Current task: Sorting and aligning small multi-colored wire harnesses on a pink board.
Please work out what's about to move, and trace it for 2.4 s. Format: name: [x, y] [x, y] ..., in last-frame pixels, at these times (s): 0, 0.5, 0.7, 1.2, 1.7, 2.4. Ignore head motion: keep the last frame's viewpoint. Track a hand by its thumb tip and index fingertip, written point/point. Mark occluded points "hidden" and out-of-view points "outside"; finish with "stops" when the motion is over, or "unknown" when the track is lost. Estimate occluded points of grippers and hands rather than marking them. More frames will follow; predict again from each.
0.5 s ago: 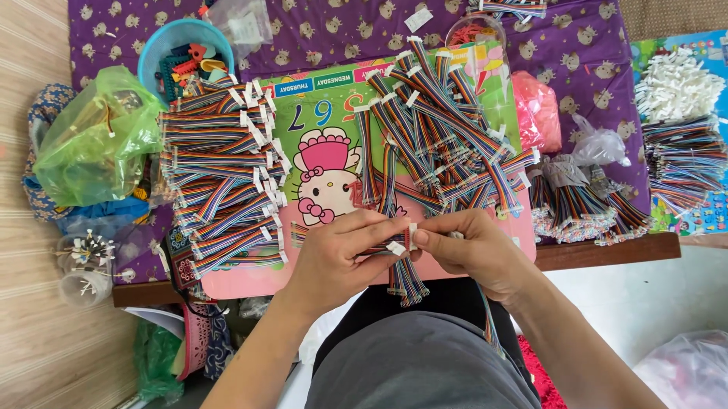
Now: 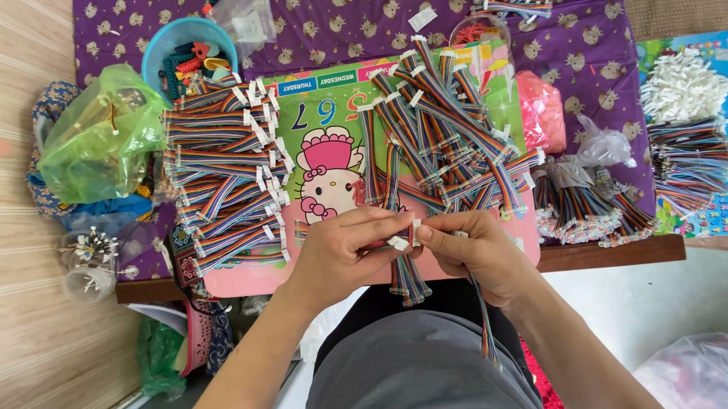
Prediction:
rainbow wire harness with white connector: [479, 298] [479, 277] [479, 281] [471, 245] [470, 226] [460, 251]
rainbow wire harness with white connector: [357, 247] [360, 239] [361, 239] [373, 177] [368, 223] [332, 199]
rainbow ribbon wire harness: hidden hidden hidden [388, 204] [385, 255] [385, 258]
left hand: [409, 247]/[419, 216] [403, 246]/[413, 220] [405, 243]/[413, 221] [402, 172]/[387, 175] [407, 231]/[405, 224] [356, 189]/[349, 183]
right hand: [421, 231]/[408, 233] [408, 240]/[398, 242] [408, 239]/[403, 250] [449, 177]/[450, 202] [417, 195]/[414, 189] [411, 215]/[409, 214]

